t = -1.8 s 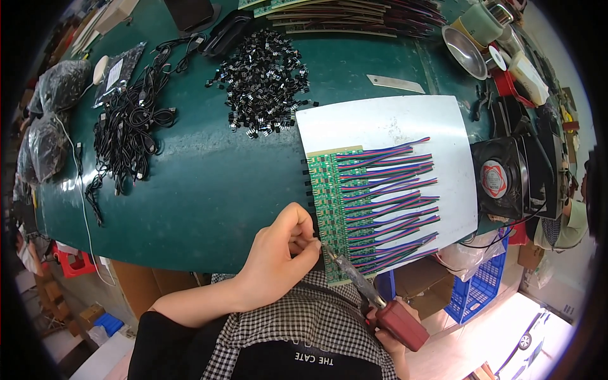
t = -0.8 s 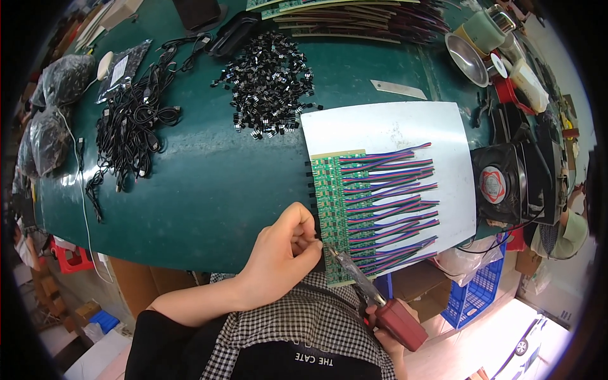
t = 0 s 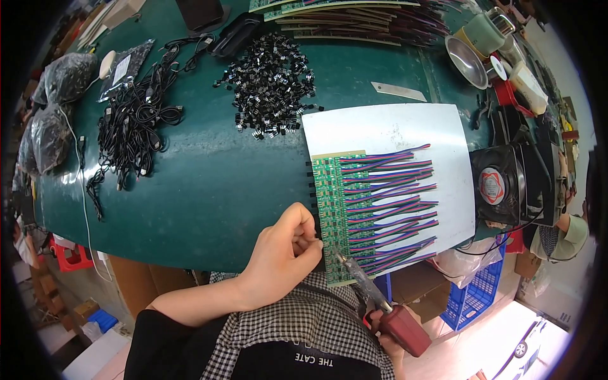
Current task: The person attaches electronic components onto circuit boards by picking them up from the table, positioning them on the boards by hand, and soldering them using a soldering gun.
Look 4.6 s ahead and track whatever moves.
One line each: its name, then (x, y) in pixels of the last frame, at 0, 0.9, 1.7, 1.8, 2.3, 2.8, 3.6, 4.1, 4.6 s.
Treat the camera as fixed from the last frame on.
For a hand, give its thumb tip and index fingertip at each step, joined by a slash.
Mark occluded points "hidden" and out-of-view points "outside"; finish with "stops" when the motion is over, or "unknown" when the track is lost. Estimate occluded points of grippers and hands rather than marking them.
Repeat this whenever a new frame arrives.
red soldering gun: (394, 318) (415, 309) (411, 311) (410, 309) (409, 311) (406, 313) (393, 318) stops
small black three-pin component: hidden hidden (251, 176) (275, 207) (312, 257) (321, 258) (324, 252) stops
left hand: (319, 243)/(305, 235) (313, 232)/(299, 219) (245, 169)/(245, 170) (267, 203)/(270, 203) (306, 254)/(311, 252) (315, 255)/(306, 249) (319, 252)/(303, 250) stops
right hand: (368, 340)/(385, 309) (396, 331)/(391, 304) (392, 339)/(395, 303) (391, 338)/(394, 302) (393, 338)/(391, 302) (388, 339)/(384, 308) (366, 344)/(381, 312) stops

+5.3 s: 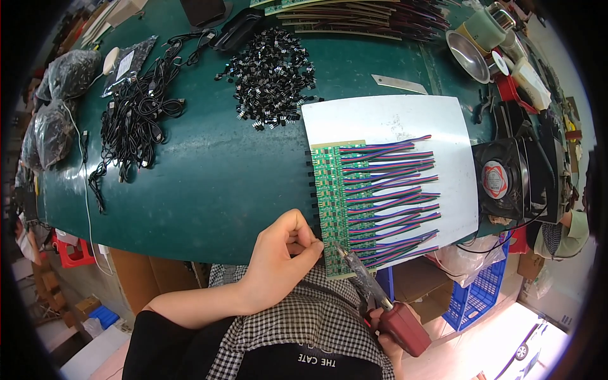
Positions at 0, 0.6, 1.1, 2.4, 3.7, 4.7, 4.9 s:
red soldering gun: (395, 316) (397, 317) (392, 317) (405, 315) (411, 312) (399, 316) (398, 316)
left hand: (319, 243)/(302, 243) (316, 243)/(307, 237) (317, 247)/(313, 259) (316, 248)/(314, 256) (310, 259)/(315, 256) (319, 254)/(312, 250) (319, 254)/(312, 250)
right hand: (366, 341)/(384, 308) (371, 342)/(386, 308) (364, 341)/(387, 307) (385, 340)/(385, 312) (394, 341)/(394, 305) (372, 345)/(386, 310) (371, 343)/(386, 309)

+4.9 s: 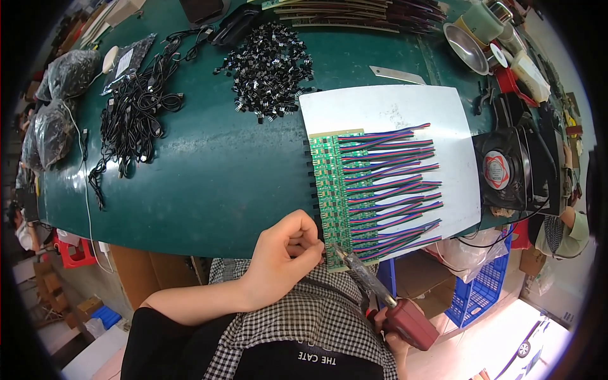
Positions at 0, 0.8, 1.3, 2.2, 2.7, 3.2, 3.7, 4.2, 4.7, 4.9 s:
red soldering gun: (401, 312) (398, 312) (400, 313) (420, 304) (418, 309) (408, 313) (399, 315) stops
small black three-pin component: hidden hidden hidden (267, 121) (285, 191) (324, 255) stops
left hand: (319, 246)/(311, 242) (319, 246)/(311, 245) (319, 247)/(312, 244) (262, 126)/(252, 118) (280, 190)/(277, 184) (320, 257)/(309, 248) stops
right hand: (374, 339)/(388, 304) (373, 342)/(386, 306) (377, 339)/(385, 309) (411, 332)/(402, 299) (402, 340)/(400, 300) (393, 343)/(385, 310) (376, 343)/(387, 306) stops

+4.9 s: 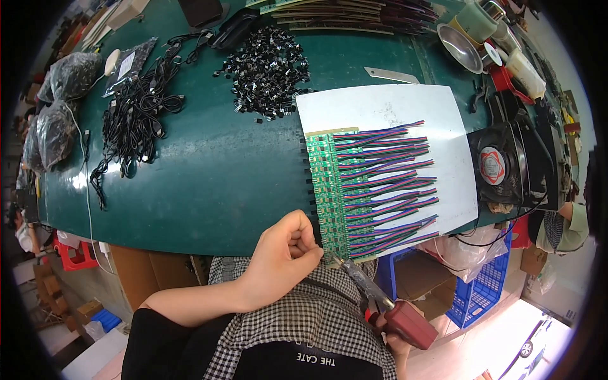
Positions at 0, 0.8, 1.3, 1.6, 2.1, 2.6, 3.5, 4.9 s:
red soldering gun: (399, 313) (433, 314) (490, 272) (487, 287) (479, 305) (442, 295) (413, 314) (396, 317)
small black three-pin component: hidden hidden hidden (266, 124) (271, 175) (306, 256) (324, 257) (325, 257)
left hand: (320, 252)/(304, 242) (313, 251)/(304, 242) (277, 180)/(273, 168) (260, 133)/(256, 119) (263, 176)/(270, 170) (296, 253)/(308, 250) (321, 257)/(308, 253) (321, 257)/(309, 250)
right hand: (374, 342)/(389, 306) (423, 341)/(418, 302) (503, 270)/(506, 250) (493, 292)/(496, 273) (472, 324)/(471, 293) (434, 322)/(421, 295) (400, 340)/(397, 305) (371, 344)/(387, 308)

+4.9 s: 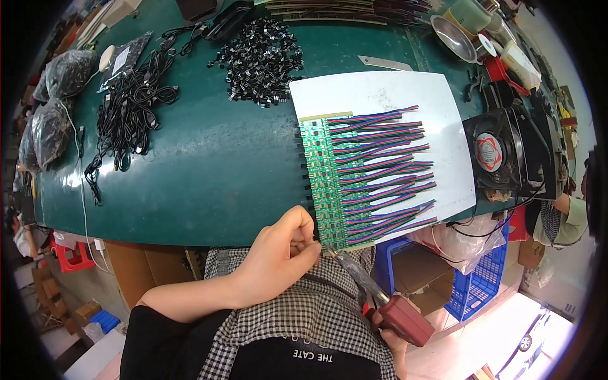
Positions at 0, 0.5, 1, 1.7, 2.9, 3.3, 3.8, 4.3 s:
red soldering gun: (395, 309) (399, 309) (399, 310) (407, 311) (453, 256) (452, 258) (458, 263) (431, 235)
coiled black USB cable: hidden hidden hidden hidden (209, 145) (226, 150) (218, 151) (304, 226)
left hand: (317, 246)/(305, 239) (318, 246)/(304, 240) (316, 245)/(303, 240) (316, 245)/(304, 239) (206, 154)/(206, 139) (228, 160)/(224, 147) (221, 151)/(218, 146) (317, 230)/(321, 231)
right hand: (371, 337)/(386, 300) (373, 337)/(386, 304) (373, 338)/(385, 303) (386, 335)/(389, 308) (430, 287)/(422, 256) (434, 290)/(427, 253) (437, 293)/(430, 257) (372, 273)/(395, 236)

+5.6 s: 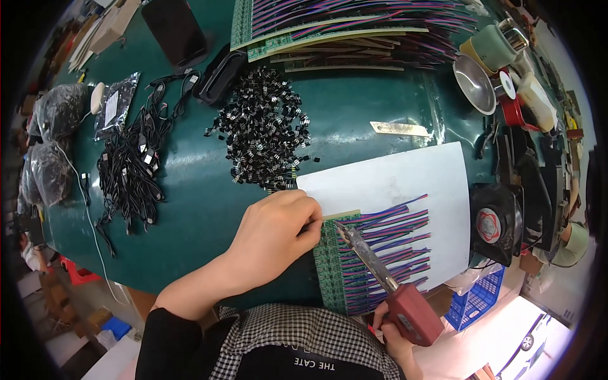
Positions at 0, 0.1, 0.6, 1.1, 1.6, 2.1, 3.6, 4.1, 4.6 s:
red soldering gun: (404, 302) (403, 302) (398, 302) (405, 303) (407, 303) (398, 305) (440, 282) (440, 286) (429, 297)
coiled black USB cable: (310, 226) (308, 226) (307, 227) (308, 226) (302, 227) (319, 227) (277, 212) stops
coiled black USB cable: hidden hidden hidden hidden hidden hidden (177, 187) (180, 187) (308, 292)
left hand: (313, 226)/(308, 221) (312, 227)/(308, 221) (314, 227)/(312, 221) (312, 229)/(307, 224) (313, 228)/(313, 222) (313, 230)/(312, 224) (164, 174)/(169, 167) (192, 185)/(184, 173) (326, 298)/(323, 276)
right hand: (372, 321)/(381, 302) (370, 320)/(377, 304) (367, 326)/(375, 306) (374, 326)/(383, 304) (381, 330)/(392, 294) (366, 327)/(375, 307) (418, 305)/(411, 287) (416, 313)/(411, 289) (370, 323)/(397, 292)

